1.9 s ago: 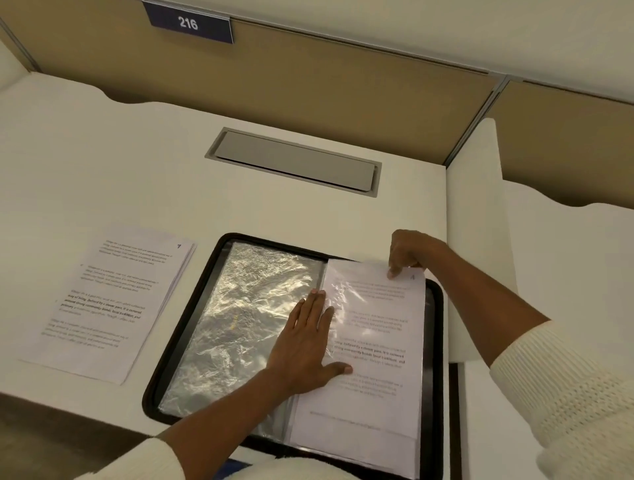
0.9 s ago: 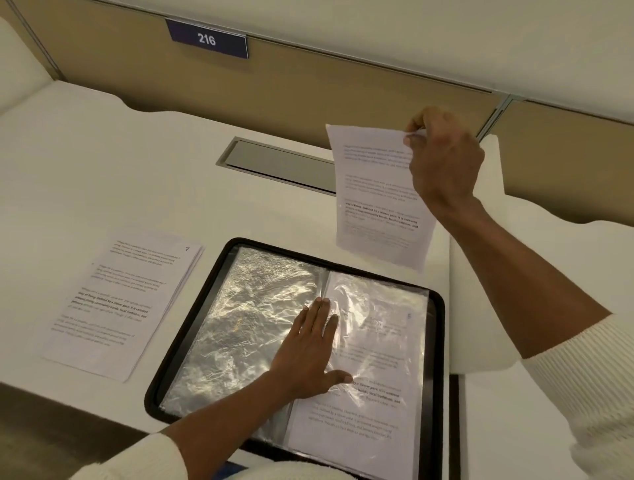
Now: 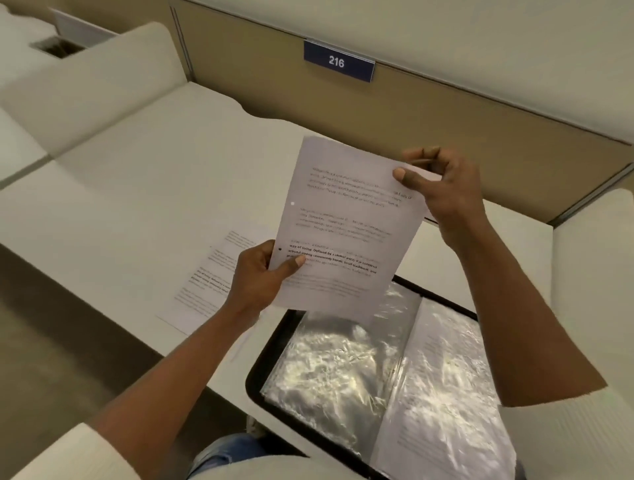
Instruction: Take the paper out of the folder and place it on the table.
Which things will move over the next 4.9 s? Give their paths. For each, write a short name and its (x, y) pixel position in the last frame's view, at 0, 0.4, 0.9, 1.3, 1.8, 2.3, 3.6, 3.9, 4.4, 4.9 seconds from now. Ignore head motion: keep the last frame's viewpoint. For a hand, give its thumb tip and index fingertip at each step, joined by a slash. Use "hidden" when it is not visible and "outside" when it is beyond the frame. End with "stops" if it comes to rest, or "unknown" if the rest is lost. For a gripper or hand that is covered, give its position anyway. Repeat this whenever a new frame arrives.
printed paper sheet: (345, 230) (255, 247) (234, 282) (238, 285) (229, 282) stops
clear plastic sleeve: (446, 396) (446, 396) (446, 396) (446, 396) (446, 396) (446, 396) (433, 388) (394, 373) (360, 353) (358, 353)
left hand: (304, 258)/(301, 246) (218, 254)/(218, 252) (197, 274)/(187, 276) (199, 277)/(183, 261) (262, 287)/(250, 262) (407, 370)/(403, 333) (462, 346)/(425, 355) (393, 337)/(387, 341) (378, 300)/(344, 324) (381, 340)/(368, 297)
right hand: (395, 171)/(407, 161) (294, 250)/(299, 248) (262, 280)/(271, 280) (260, 283)/(285, 273) (307, 294)/(323, 287) (432, 368)/(458, 361) (425, 381)/(429, 357) (436, 380)/(437, 354) (465, 376)/(480, 359) (476, 363)/(500, 347)

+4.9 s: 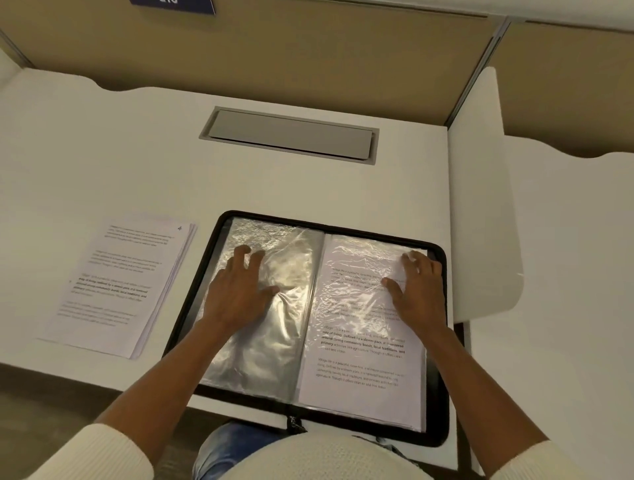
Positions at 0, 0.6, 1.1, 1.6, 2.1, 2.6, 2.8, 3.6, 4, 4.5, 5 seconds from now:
printed paper sheet: (369, 327) (369, 327) (369, 327) (369, 327) (369, 327) (369, 327) (369, 327) (372, 297) (378, 220) (370, 158) (323, 163)
left hand: (282, 289)/(261, 252) (291, 287)/(262, 275) (236, 246)/(232, 247) (250, 235)/(242, 232) (362, 243)/(357, 270) (361, 253)/(363, 262) (360, 252)/(361, 261) (367, 314)/(340, 266) (367, 318)/(342, 272) (366, 320)/(342, 271) (316, 252)/(277, 230)
right hand: (384, 281)/(404, 258) (384, 280)/(402, 260) (394, 274)/(408, 257) (395, 271)/(405, 258) (381, 263)/(391, 259) (373, 230)/(382, 229) (364, 245)/(384, 239) (384, 234)/(398, 212) (396, 157)/(401, 149) (402, 84)/(412, 82) (363, 97)/(378, 95)

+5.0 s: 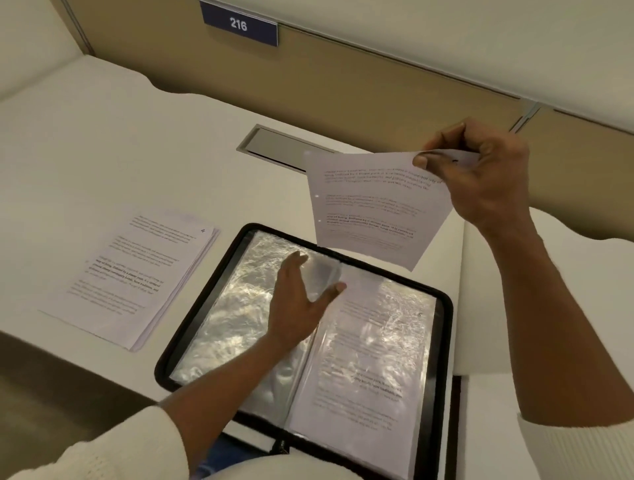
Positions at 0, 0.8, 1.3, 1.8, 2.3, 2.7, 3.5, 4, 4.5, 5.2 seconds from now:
printed paper sheet: (374, 203) (172, 234) (127, 265) (131, 272) stops
clear plastic sleeve: (369, 364) (369, 364) (369, 364) (369, 364) (369, 364) (369, 364) (369, 364) (369, 364) (360, 356) (265, 320)
left hand: (339, 280)/(302, 251) (132, 229)/(131, 242) (90, 250)/(74, 256) (96, 265)/(81, 249) (243, 306)/(246, 270) (282, 300)/(282, 250) (285, 301)/(275, 249) (284, 298)/(275, 246) (347, 318)/(336, 303) (278, 266)/(268, 276)
right hand: (418, 153)/(431, 153) (219, 226)/(232, 216) (165, 264)/(181, 257) (167, 270)/(198, 250) (281, 299)/(292, 281) (288, 321)/(321, 299) (289, 322)/(323, 297) (382, 347)/(426, 346) (372, 361)/(410, 333) (277, 348)/(316, 301)

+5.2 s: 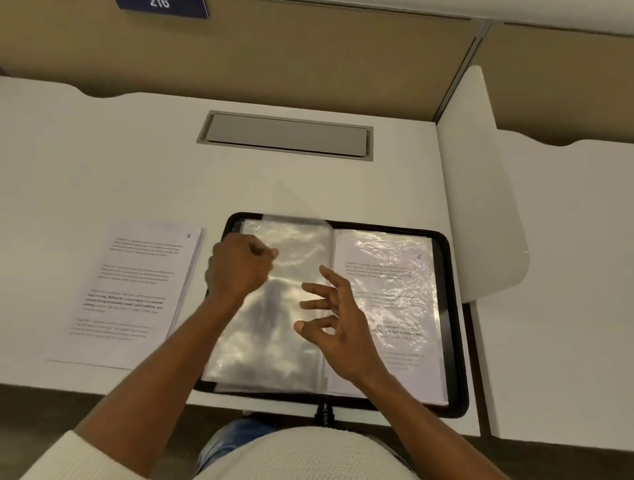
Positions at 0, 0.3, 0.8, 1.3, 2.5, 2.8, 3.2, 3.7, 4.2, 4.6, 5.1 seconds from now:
printed paper sheet: (384, 312) (384, 312) (384, 312) (384, 312) (384, 312) (384, 312) (384, 312) (384, 312) (391, 297) (395, 221) (385, 137)
left hand: (276, 248)/(269, 260) (249, 266)/(238, 272) (269, 269)/(265, 242) (358, 319)/(353, 281) (379, 231)/(375, 253) (375, 226)/(350, 243) (358, 235)/(368, 256) (363, 240)/(353, 260) (397, 318)/(350, 266) (398, 324)/(354, 271) (398, 324)/(353, 271)
right hand: (297, 324)/(323, 270) (303, 355)/(311, 309) (310, 350)/(313, 321) (393, 307)/(406, 284) (406, 265)/(420, 257) (394, 239)/(413, 222) (359, 237)/(379, 229) (393, 258)/(393, 244) (403, 234)/(403, 222) (404, 168)/(407, 162) (408, 90)/(413, 88)

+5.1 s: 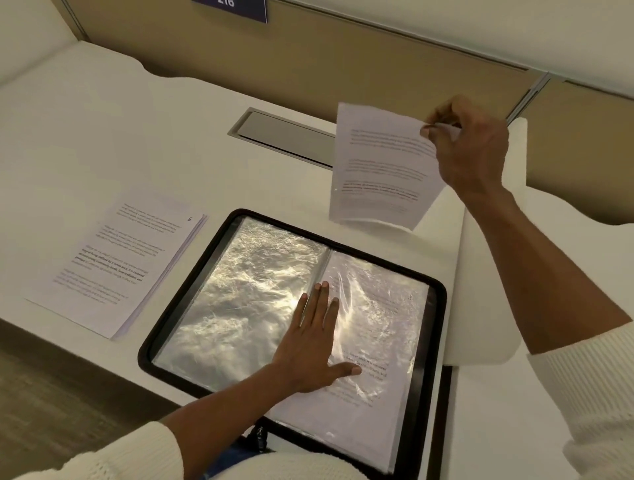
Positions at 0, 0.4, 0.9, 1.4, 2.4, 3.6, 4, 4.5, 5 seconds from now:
printed paper sheet: (384, 168) (319, 194) (190, 221) (123, 245) (123, 258) stops
clear plastic sleeve: (359, 356) (359, 356) (359, 356) (359, 356) (359, 356) (359, 356) (347, 346) (298, 311) (242, 303)
left hand: (363, 366)/(335, 297) (301, 256)/(255, 223) (164, 225)/(172, 218) (99, 230)/(92, 234) (99, 237)/(71, 223) (303, 353)/(309, 297) (304, 351)/(311, 299) (328, 278)/(304, 294) (229, 266)/(216, 279)
right hand: (428, 126)/(434, 125) (369, 148)/(377, 145) (255, 141)/(270, 130) (171, 250)/(179, 240) (157, 248)/(184, 240) (360, 353)/(408, 361) (360, 362)/(374, 348) (272, 337)/(333, 279) (254, 324)/(294, 283)

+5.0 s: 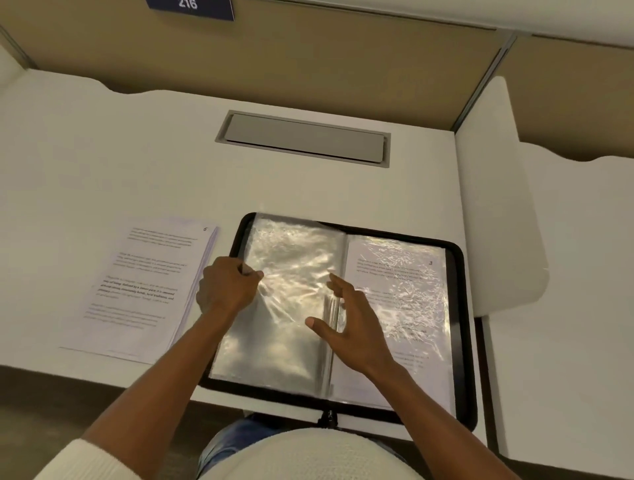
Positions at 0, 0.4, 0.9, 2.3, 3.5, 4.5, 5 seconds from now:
printed paper sheet: (394, 319) (394, 319) (394, 319) (394, 319) (402, 250) (355, 170) (206, 233)
left hand: (262, 269)/(254, 284) (253, 280)/(235, 277) (339, 304)/(326, 267) (383, 261)/(385, 265) (384, 314)/(356, 275) (317, 211)/(276, 182) (161, 228)/(162, 230)
right hand: (306, 318)/(330, 272) (350, 316)/(368, 287) (399, 295)/(422, 278) (416, 264)/(425, 244) (416, 190)/(428, 176) (390, 108)/(400, 112) (237, 147)/(261, 150)

